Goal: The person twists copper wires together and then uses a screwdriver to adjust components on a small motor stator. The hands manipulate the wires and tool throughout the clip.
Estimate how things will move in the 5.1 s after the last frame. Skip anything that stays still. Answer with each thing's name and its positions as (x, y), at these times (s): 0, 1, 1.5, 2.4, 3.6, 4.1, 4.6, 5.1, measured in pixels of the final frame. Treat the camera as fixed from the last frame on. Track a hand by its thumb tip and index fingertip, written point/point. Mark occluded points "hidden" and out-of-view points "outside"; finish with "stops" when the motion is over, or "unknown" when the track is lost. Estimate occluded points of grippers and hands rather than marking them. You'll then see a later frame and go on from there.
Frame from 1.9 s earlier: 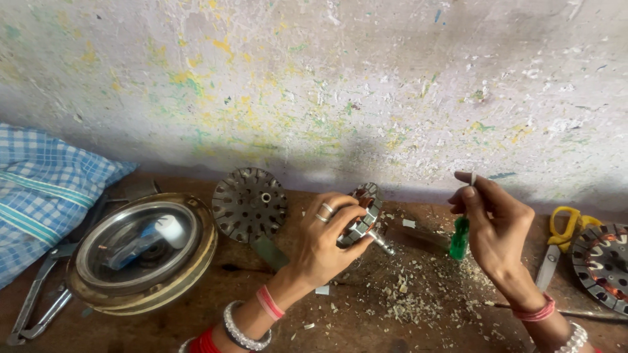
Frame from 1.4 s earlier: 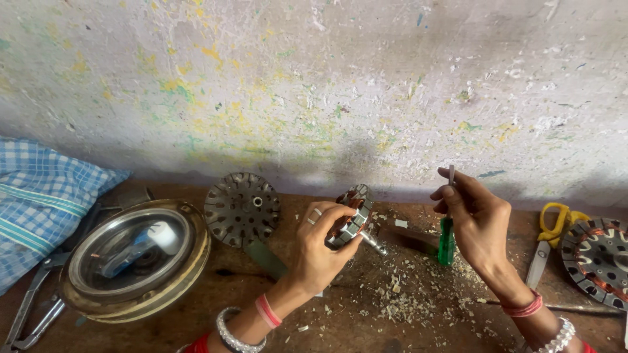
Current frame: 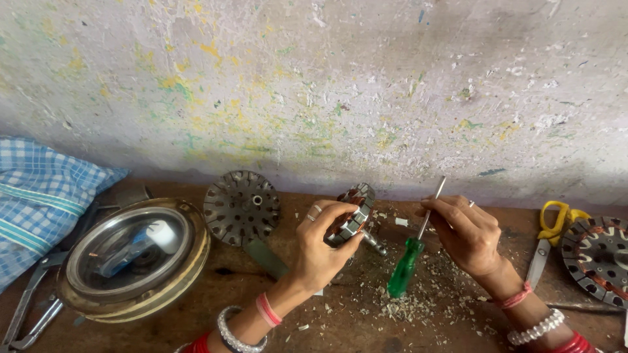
small motor stator with copper windings and shaft: (351, 217) (338, 220) stops
green-handled screwdriver: (415, 243) (474, 252) (430, 241) (404, 270) (406, 268) stops
left hand: (360, 235)/(354, 210) (330, 210)/(333, 200) (334, 211)/(335, 196) (336, 212)/(340, 201) (342, 213)/(338, 192) (336, 213)/(339, 200) stops
right hand: (427, 210)/(428, 200) (420, 220)/(421, 212) (376, 215)/(381, 214) (359, 229)/(368, 231) stops

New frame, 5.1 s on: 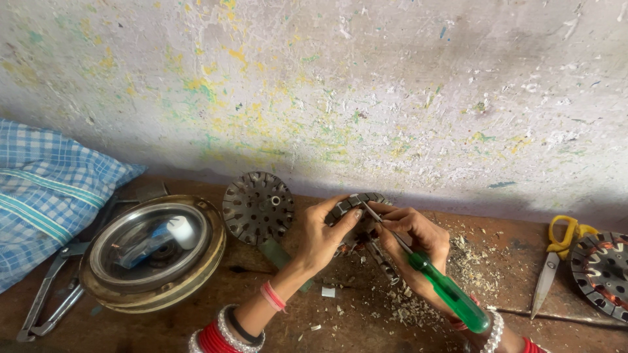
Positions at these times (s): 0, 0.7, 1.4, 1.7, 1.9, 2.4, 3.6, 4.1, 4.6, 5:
small motor stator with copper windings and shaft: (358, 225) (358, 225) (358, 226) (358, 225) (358, 225) (360, 224) (390, 212) (381, 213) (389, 221) (398, 225)
green-handled screwdriver: (424, 266) (427, 267) (425, 268) (421, 269) (423, 269) (429, 272) (458, 230) (441, 237) (453, 253) (460, 258)
left hand: (357, 213)/(360, 202) (357, 216)/(359, 201) (357, 215)/(361, 201) (358, 216)/(360, 202) (358, 216)/(360, 201) (358, 217)/(359, 201) (393, 210)/(392, 196) (383, 210)/(382, 196) (393, 219)/(393, 207) (405, 228)/(405, 207)
right hand: (381, 228)/(388, 230) (382, 230)/(390, 230) (381, 231)/(388, 232) (379, 231)/(386, 232) (379, 232)/(386, 231) (386, 231)/(394, 234) (427, 186)/(425, 193) (411, 195)/(414, 197) (418, 210)/(425, 206) (427, 214)/(433, 211)

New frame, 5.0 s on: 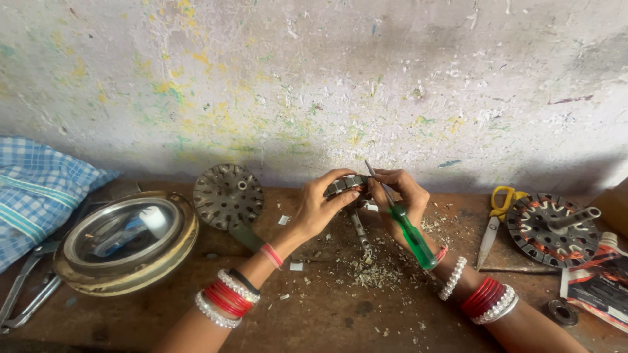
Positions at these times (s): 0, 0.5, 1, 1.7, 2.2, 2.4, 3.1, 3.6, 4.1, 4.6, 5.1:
small motor stator with copper windings and shaft: (350, 194) (346, 195) (333, 189) stops
green-handled screwdriver: (400, 216) (397, 218) (370, 195) (369, 200) (365, 190) (362, 189) (365, 188) (364, 188) (363, 188) (370, 191) (396, 151)
left hand: (355, 196)/(356, 179) (351, 197)/(346, 180) (333, 193)/(324, 173) (342, 195)/(335, 181) (339, 193)/(329, 176) (338, 194)/(330, 175) (343, 186)/(338, 176) (342, 185)/(339, 174) (338, 190)/(336, 177) (337, 189)/(327, 180) (337, 189)/(327, 185)
right hand: (373, 183)/(378, 180) (368, 186)/(374, 180) (349, 162)/(352, 161) (359, 172)/(361, 171) (356, 170)/(358, 169) (356, 168)/(358, 168) (361, 173)/(363, 174) (360, 173)/(362, 174) (360, 172)/(360, 172) (367, 168)/(368, 174) (384, 160)/(391, 186)

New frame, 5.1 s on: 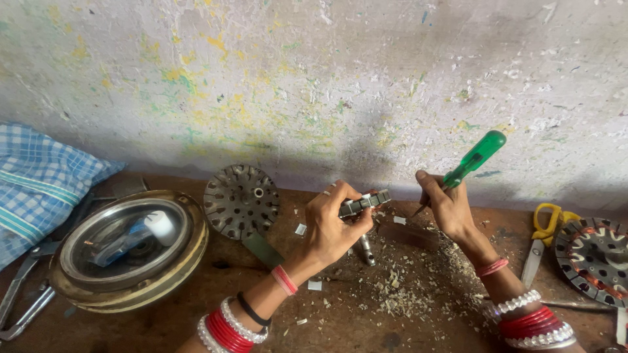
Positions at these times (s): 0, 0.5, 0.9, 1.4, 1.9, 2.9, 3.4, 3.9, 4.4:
green-handled screwdriver: (458, 175) (447, 174) (412, 207) (413, 216) (413, 216) (413, 216) (413, 216) hidden hidden
left hand: (368, 208)/(357, 203) (376, 215)/(363, 195) (374, 212)/(361, 196) (368, 211)/(361, 195) (366, 214)/(360, 194) (371, 217)/(366, 192) stops
right hand: (423, 172)/(428, 202) (416, 177)/(431, 202) (406, 224)/(428, 236) (397, 199)/(401, 189) (377, 213)/(374, 191) (385, 210)/(381, 191) (381, 213)/(383, 194) stops

